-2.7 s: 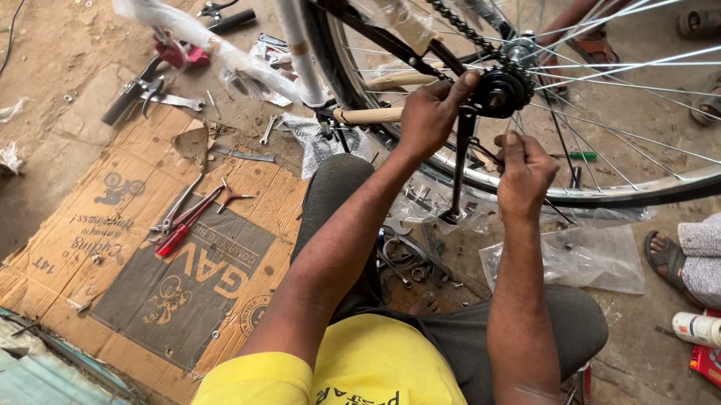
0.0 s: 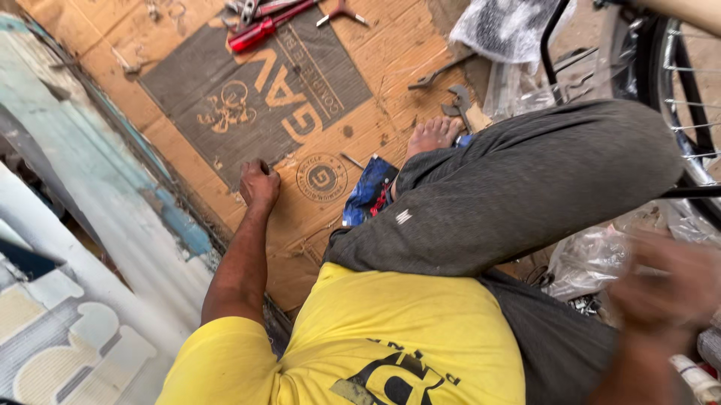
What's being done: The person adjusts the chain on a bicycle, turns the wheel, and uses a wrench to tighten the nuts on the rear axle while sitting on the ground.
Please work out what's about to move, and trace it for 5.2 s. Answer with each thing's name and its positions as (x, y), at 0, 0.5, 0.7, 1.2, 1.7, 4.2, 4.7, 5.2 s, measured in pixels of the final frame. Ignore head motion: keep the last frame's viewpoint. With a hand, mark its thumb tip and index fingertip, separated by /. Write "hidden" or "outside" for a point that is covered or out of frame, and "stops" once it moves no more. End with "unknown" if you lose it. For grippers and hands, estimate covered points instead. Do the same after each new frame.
thin metal pin: (353, 161) (353, 165) (361, 161) (399, 141) (631, 287) hidden hidden hidden
left hand: (270, 171)/(267, 168) (349, 159)/(349, 152) (346, 175)/(342, 177) (400, 158)/(383, 157) (637, 294)/(637, 263) unknown
right hand: (671, 235)/(675, 224) (471, 220)/(485, 201) (474, 211)/(484, 199) (635, 247)/(632, 242) (641, 308)/(660, 305) (541, 234)/(534, 233) (549, 238)/(540, 240) (556, 251)/(552, 250)

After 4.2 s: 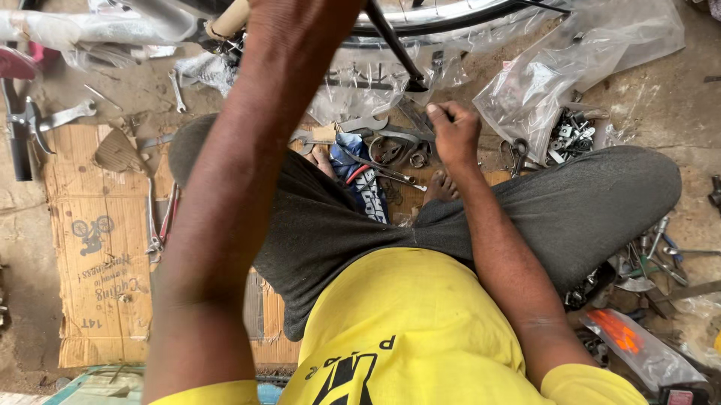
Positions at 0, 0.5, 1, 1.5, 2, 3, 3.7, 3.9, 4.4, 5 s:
right hand: (434, 110)/(432, 115) (439, 106)/(439, 115) (451, 108)/(452, 110) outside outside outside outside outside outside outside

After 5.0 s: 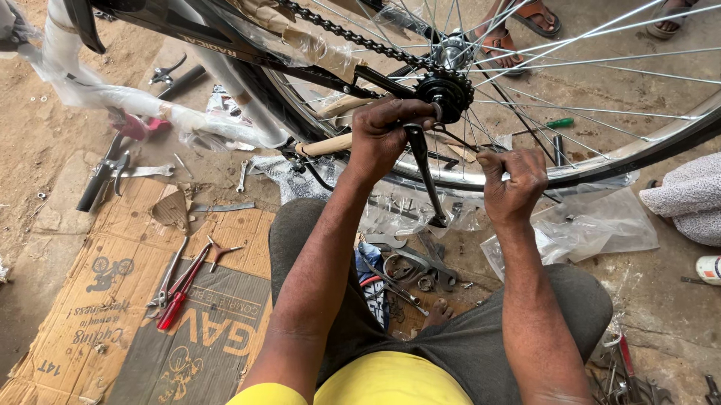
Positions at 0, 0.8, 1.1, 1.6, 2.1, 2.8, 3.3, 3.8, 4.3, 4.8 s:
black rear carrier support strut: (426, 172) (426, 172) (426, 172) (426, 172) (426, 185) (425, 173) (428, 164) (431, 153) (436, 160) (441, 155)
left hand: (429, 120)/(431, 107) (419, 112)/(429, 96) (418, 114)/(425, 95) (401, 149)/(418, 160) (403, 159)/(416, 156) (406, 209)/(402, 210) unknown
right hand: (478, 159)/(490, 163) (480, 156)/(490, 161) (479, 149)/(493, 159) (482, 150)/(494, 160) (466, 171)/(466, 174) (417, 270)/(418, 268) (471, 249)/(472, 251) (418, 161)/(426, 159) (430, 165)/(430, 168) (429, 164)/(432, 166)

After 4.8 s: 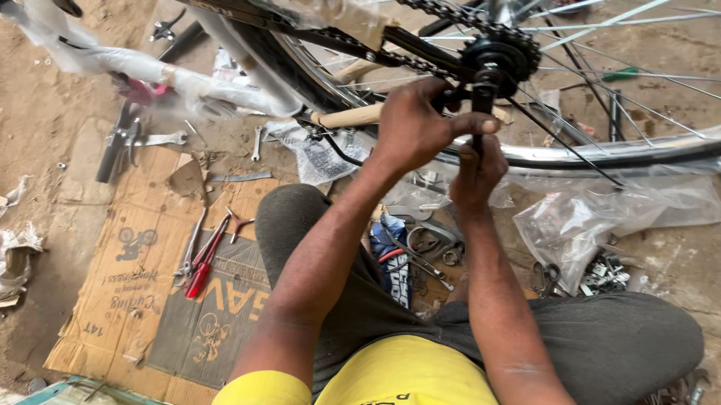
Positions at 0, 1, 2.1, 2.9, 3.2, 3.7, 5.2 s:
black rear carrier support strut: (478, 135) (484, 138) (473, 153) (472, 151) (463, 125) hidden hidden
small silver axle nut: hidden hidden (494, 169) (526, 152) (481, 89) (473, 90) (481, 84)
left hand: (489, 130)/(454, 104) (479, 124)/(449, 112) (474, 135)/(449, 112) (476, 114)/(450, 97) (476, 110)/(452, 95) (469, 107)/(443, 104) (467, 105)/(444, 102)
right hand: (466, 150)/(467, 148) (470, 149)/(467, 150) (481, 184)/(482, 169) (523, 150)/(529, 136) (473, 92)/(500, 98) (467, 91)/(477, 91) (455, 89)/(478, 90)

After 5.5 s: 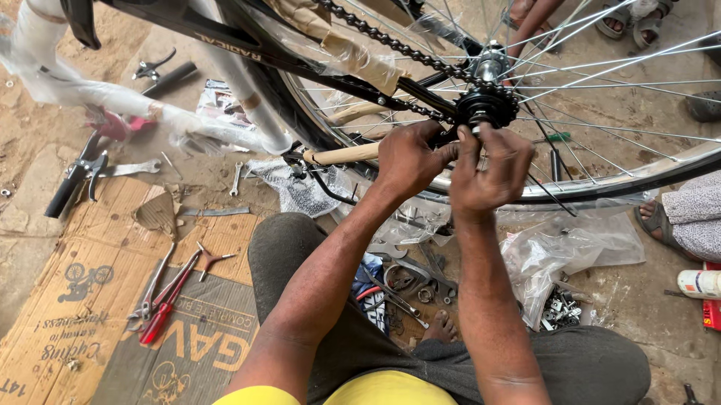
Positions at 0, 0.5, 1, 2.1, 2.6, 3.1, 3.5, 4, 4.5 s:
silver socket wrench: (393, 297) (393, 297) (393, 297) (393, 297) (389, 276) (380, 276) (395, 264) (400, 268) (425, 256)
right hand: (462, 126)/(476, 125) (470, 121)/(490, 143) (462, 132)/(483, 138) (443, 271)/(445, 274) (399, 293)/(393, 288) (383, 283)/(382, 281) (394, 269)/(391, 260) (398, 276)/(392, 271) (412, 247)/(406, 233)

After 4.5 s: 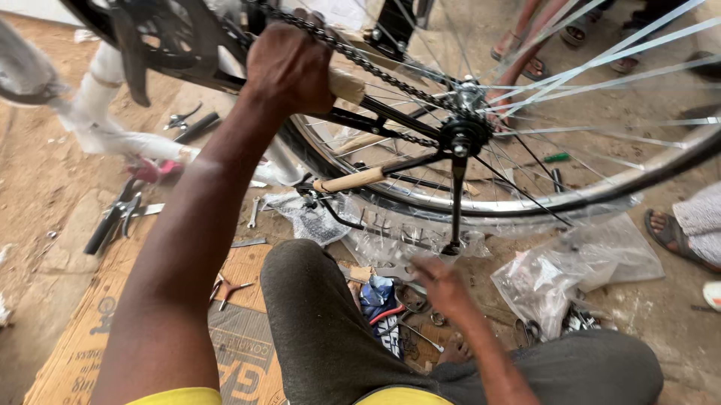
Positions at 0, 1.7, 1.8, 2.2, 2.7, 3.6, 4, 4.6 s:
silver socket wrench: (422, 283) (441, 182) (429, 189) (396, 177) (446, 123) (427, 188) (504, 122) (483, 176)
small silver axle nut: (460, 147) (465, 166) (471, 167) (468, 163) (455, 161) (467, 163) (464, 162) (459, 168)
right hand: (414, 275)/(407, 262) (494, 205)/(513, 192) (461, 223)/(447, 225) (440, 182)/(408, 181) (488, 146)/(510, 120) (488, 198)/(494, 206) (502, 172)/(548, 181) (492, 187)/(518, 191)

